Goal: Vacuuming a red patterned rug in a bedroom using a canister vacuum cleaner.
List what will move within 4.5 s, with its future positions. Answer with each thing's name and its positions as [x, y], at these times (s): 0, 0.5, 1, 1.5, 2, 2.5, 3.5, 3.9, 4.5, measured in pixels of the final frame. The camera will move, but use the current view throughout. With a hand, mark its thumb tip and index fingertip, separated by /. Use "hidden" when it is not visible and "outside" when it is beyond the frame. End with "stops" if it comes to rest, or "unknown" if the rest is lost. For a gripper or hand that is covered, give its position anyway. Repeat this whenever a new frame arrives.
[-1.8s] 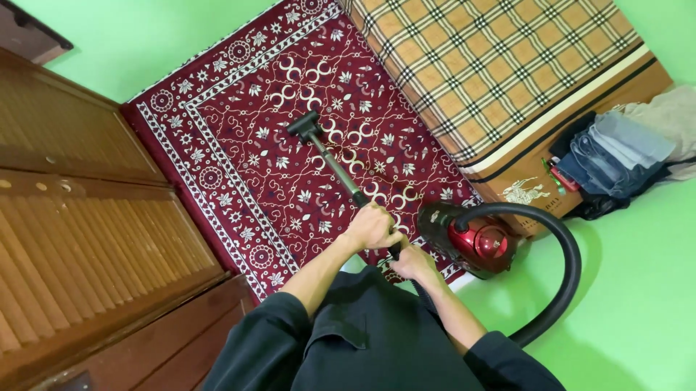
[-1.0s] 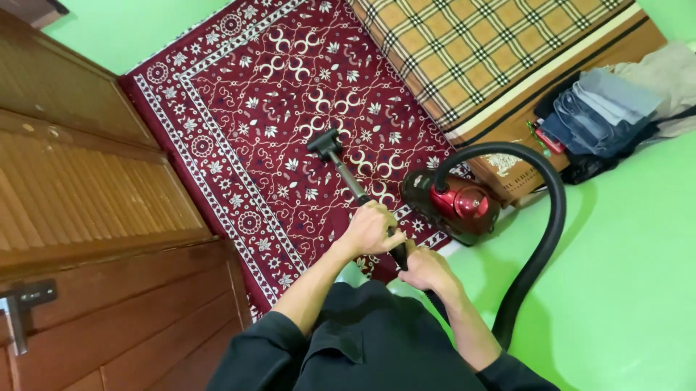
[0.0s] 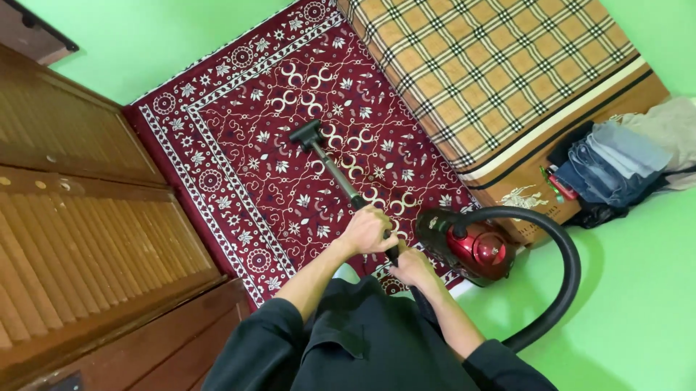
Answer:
vacuum cleaner wand with black floor nozzle and hose: [345, 185] [359, 199] [408, 251] [419, 260] [365, 207] [333, 189] [415, 283] [412, 268] [348, 211]
left hand: [398, 237]/[383, 239] [406, 242]/[391, 245] [462, 287]/[441, 286] [475, 286]/[454, 288] [412, 236]/[397, 241] [378, 228]/[364, 231] [475, 325]/[458, 323] [480, 304]/[462, 303] [406, 247]/[393, 250]
right hand: [388, 271]/[398, 258] [402, 283]/[409, 259] [460, 328]/[463, 295] [464, 338]/[477, 309] [400, 289]/[419, 277] [370, 280]/[382, 263] [466, 379]/[470, 337] [468, 350]/[473, 313] [399, 293]/[407, 264]

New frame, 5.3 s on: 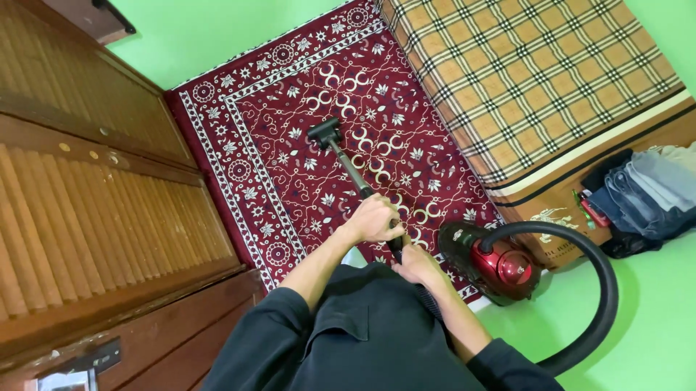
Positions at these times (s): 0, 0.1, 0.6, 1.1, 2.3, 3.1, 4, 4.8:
vacuum cleaner wand with black floor nozzle and hose: [358, 180] [358, 184] [385, 230] [414, 283] [371, 218] [341, 201] [410, 310] [404, 273]
left hand: [403, 228]/[390, 229] [403, 234]/[390, 235] [429, 281]/[415, 279] [461, 337]/[444, 336] [421, 254]/[408, 259] [385, 254]/[374, 254] [458, 362]/[444, 362] [465, 309]/[450, 311]
right hand: [391, 269]/[403, 261] [394, 276]/[404, 268] [419, 322]/[431, 314] [449, 383]/[462, 369] [410, 306]/[422, 270] [358, 294]/[383, 289] outside [468, 357]/[469, 317]

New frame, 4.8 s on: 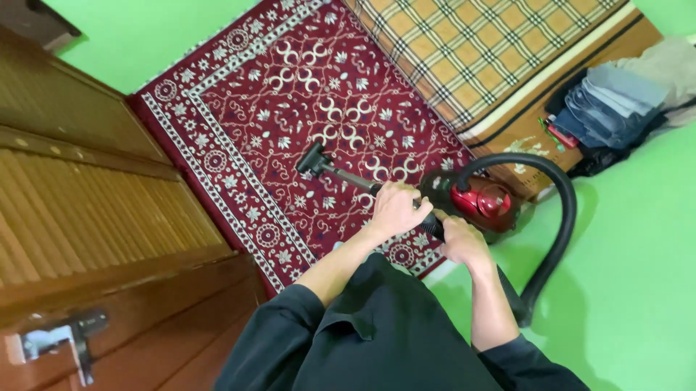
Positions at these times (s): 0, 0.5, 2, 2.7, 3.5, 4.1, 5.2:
vacuum cleaner wand with black floor nozzle and hose: [367, 186] [280, 155] [354, 247] [273, 201] [279, 216] [338, 301] [257, 213]
left hand: [426, 203]/[413, 211] [332, 189]/[324, 195] [410, 272]/[397, 280] [321, 238]/[309, 242] [322, 269]/[314, 268] [391, 340]/[379, 343] [301, 252]/[295, 252]
right hand: [438, 251]/[435, 218] [324, 242]/[336, 211] [420, 321]/[423, 278] [320, 284]/[331, 264] [323, 307]/[336, 287] outside/[404, 345] [298, 290]/[310, 259]

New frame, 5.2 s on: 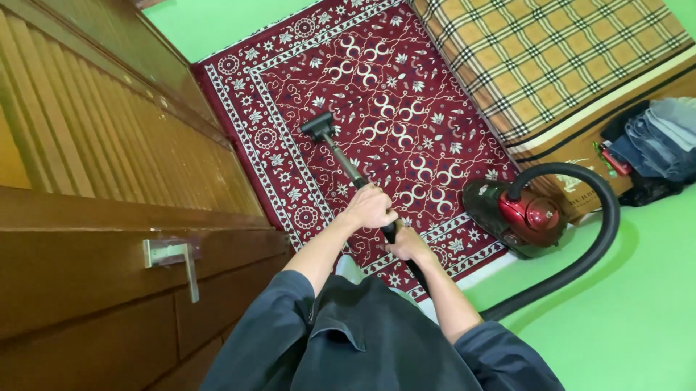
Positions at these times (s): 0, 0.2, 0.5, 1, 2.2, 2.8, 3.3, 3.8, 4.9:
vacuum cleaner wand with black floor nozzle and hose: [353, 174] [349, 171] [359, 194] [419, 253] [331, 178] [351, 215] [403, 263] [378, 233] [283, 102]
left hand: [395, 216]/[384, 217] [388, 219]/[377, 218] [403, 249]/[392, 247] [479, 296]/[463, 294] [371, 217]/[359, 220] [397, 262]/[386, 262] [457, 305]/[443, 307] [430, 271]/[415, 276] [318, 141]/[315, 145]
right hand: [383, 253]/[394, 227] [377, 256]/[388, 232] [394, 286]/[401, 261] [476, 345]/[478, 315] [364, 255]/[376, 232] [393, 303]/[399, 277] [454, 355]/[456, 321] [419, 320]/[429, 289] [312, 176]/[324, 162]

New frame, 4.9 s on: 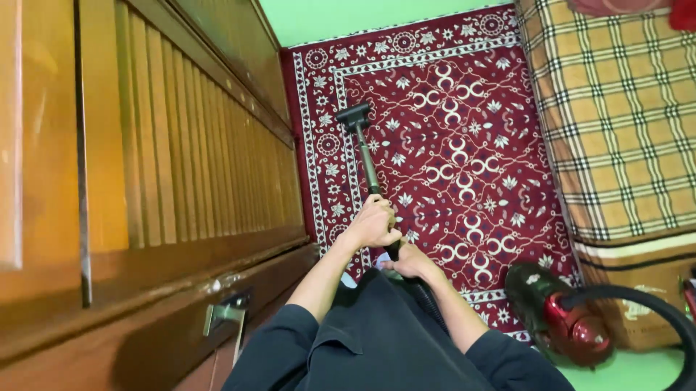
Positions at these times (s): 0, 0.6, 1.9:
vacuum cleaner wand with black floor nozzle and hose: [371, 175] [370, 109] [373, 187]
left hand: [394, 231]/[388, 231] [403, 161]/[395, 163] [415, 242]/[399, 243]
right hand: [375, 265]/[390, 244] [380, 192]/[400, 185] [392, 276]/[405, 258]

